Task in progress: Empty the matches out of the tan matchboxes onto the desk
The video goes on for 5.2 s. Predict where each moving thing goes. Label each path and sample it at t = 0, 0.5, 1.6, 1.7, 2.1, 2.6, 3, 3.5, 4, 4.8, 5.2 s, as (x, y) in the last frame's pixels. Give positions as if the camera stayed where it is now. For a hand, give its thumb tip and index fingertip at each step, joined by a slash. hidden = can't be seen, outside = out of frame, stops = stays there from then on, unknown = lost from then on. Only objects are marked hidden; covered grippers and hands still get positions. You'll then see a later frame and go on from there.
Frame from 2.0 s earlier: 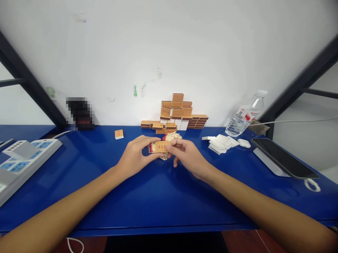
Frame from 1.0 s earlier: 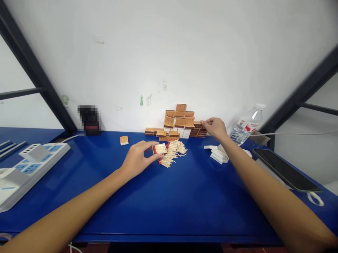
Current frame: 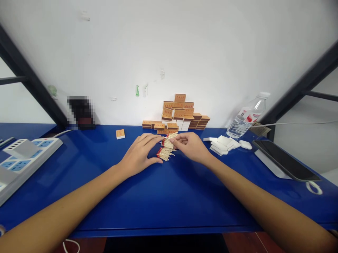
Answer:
white matchbox tray: (168, 143) (166, 141) (208, 152) stops
tan matchbox sleeve: (120, 134) (120, 134) (120, 134) (120, 134) (126, 136) (167, 153) (166, 143) (165, 143) (166, 146) (207, 146) (206, 113)
left hand: (164, 161)/(167, 139) (162, 157)/(163, 147) (127, 134)/(124, 131) (124, 136)/(119, 131) (129, 139)/(122, 134) (164, 163)/(169, 144) (163, 151)/(163, 139) (161, 150)/(161, 139) (164, 153)/(162, 140) (161, 151)/(159, 141) (161, 151)/(158, 141)
right hand: (169, 140)/(171, 145) (169, 144)/(171, 147) (203, 143)/(207, 143) (200, 147)/(203, 144) (198, 142)/(204, 143) (165, 147)/(165, 144) (174, 137)/(178, 139) (169, 141)/(171, 145) (170, 141)/(173, 148) (204, 140)/(212, 142) (209, 113)/(212, 118)

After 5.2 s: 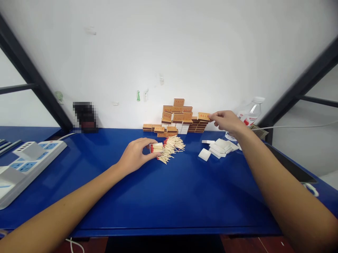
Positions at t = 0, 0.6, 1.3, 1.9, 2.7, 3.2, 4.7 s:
white matchbox tray: (157, 148) (155, 147) (160, 151) (168, 142) (167, 135) (205, 141) (203, 152)
left hand: (160, 154)/(157, 144) (159, 154)/(157, 143) (162, 159)/(161, 143) (162, 161)/(165, 145) (161, 159)/(164, 151) (162, 161)/(166, 147) (145, 130)/(143, 125)
right hand: (207, 117)/(210, 122) (210, 118)/(210, 121) (162, 144)/(169, 155) (171, 139)/(173, 144) (172, 139)/(170, 137) (211, 140)/(214, 145) (191, 134)/(192, 138)

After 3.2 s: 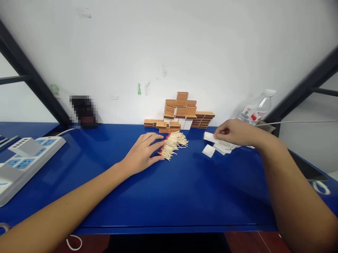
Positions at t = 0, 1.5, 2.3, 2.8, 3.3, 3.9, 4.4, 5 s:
white matchbox tray: (210, 137) (207, 148) stops
tan matchbox sleeve: (148, 121) (144, 122) (163, 134) (166, 140) (175, 137) (201, 110) stops
white matchbox tray: hidden hidden hidden (156, 144) (162, 141) (162, 142) (165, 145) (171, 137)
left hand: (164, 158)/(169, 143) (147, 125)/(143, 120) (162, 143)/(161, 132) (168, 147)/(164, 136) (166, 147)/(163, 136) (165, 148)/(162, 136) (167, 152)/(165, 139) (164, 156)/(167, 139)
right hand: (216, 136)/(219, 141) (194, 130)/(196, 134) (180, 131)/(181, 131) (175, 135)/(172, 141) (177, 134)/(178, 142) (204, 108)/(208, 112) (181, 126)/(185, 137) (173, 133)/(175, 140)

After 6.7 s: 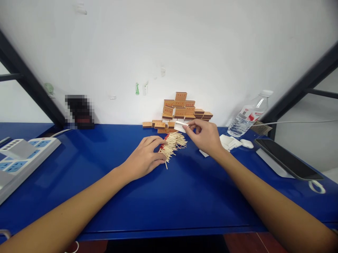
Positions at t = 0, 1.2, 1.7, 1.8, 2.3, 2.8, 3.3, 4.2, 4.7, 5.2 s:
white matchbox tray: (181, 127) (222, 134) (220, 140) stops
left hand: (165, 160)/(167, 160) (155, 148)/(149, 151) (157, 152)/(153, 153) (158, 154)/(154, 155) (158, 155)/(154, 157) (156, 149)/(155, 151) (153, 152)/(157, 154) (161, 157)/(162, 156) (166, 162)/(165, 163) (154, 145)/(155, 145)
right hand: (186, 126)/(186, 128) (230, 133)/(236, 137) (214, 126)/(215, 129) (212, 126)/(213, 129) (209, 125)/(210, 129) (209, 126)/(210, 129) (208, 127)/(209, 129) (206, 127)/(208, 130) (202, 130)/(204, 133) (199, 132)/(201, 135)

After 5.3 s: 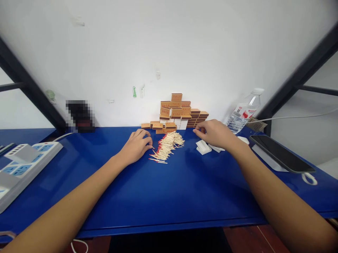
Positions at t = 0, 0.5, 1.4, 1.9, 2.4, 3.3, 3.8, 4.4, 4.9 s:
tan matchbox sleeve: (146, 126) (146, 126) (146, 126) (146, 126) (147, 125) (166, 143) (169, 142) (166, 140) (165, 137)
red-tipped matchstick: hidden (155, 141) (160, 148) hidden hidden hidden hidden hidden hidden
left hand: (152, 145)/(151, 146) (153, 141)/(156, 137) (164, 150)/(162, 149) (163, 157)/(161, 159) (148, 127)/(146, 123) (169, 149)/(167, 140) (165, 142)/(166, 142) (164, 148)/(162, 137) (161, 145)/(160, 135)
right hand: (195, 130)/(197, 134) (194, 131)/(196, 135) (194, 131)/(196, 135) (193, 131)/(197, 136) (196, 129)/(198, 134) (166, 143)/(165, 148) (169, 147)/(161, 139) (170, 139)/(172, 136) (172, 135)/(172, 137)

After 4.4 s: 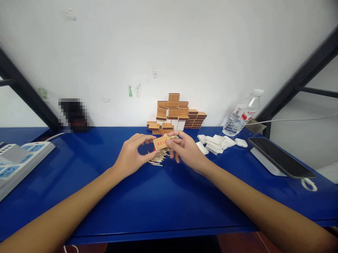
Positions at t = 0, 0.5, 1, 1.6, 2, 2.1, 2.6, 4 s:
tan matchbox sleeve: (161, 143) (159, 139) (162, 144) (162, 139) (162, 139) (163, 139) (167, 136) (209, 106)
left hand: (158, 151)/(157, 139) (156, 147)/(155, 137) (160, 153)/(158, 138) (153, 136)/(153, 151) (157, 148)/(153, 138) (157, 148)/(153, 139) (155, 145)/(151, 137) (157, 147)/(154, 139)
right hand: (165, 141)/(168, 137) (167, 137)/(167, 138) (163, 143)/(166, 148) (167, 143)/(167, 141) (170, 141)/(168, 139) (169, 139)/(169, 141) (186, 124)/(188, 129) (208, 106)/(213, 113)

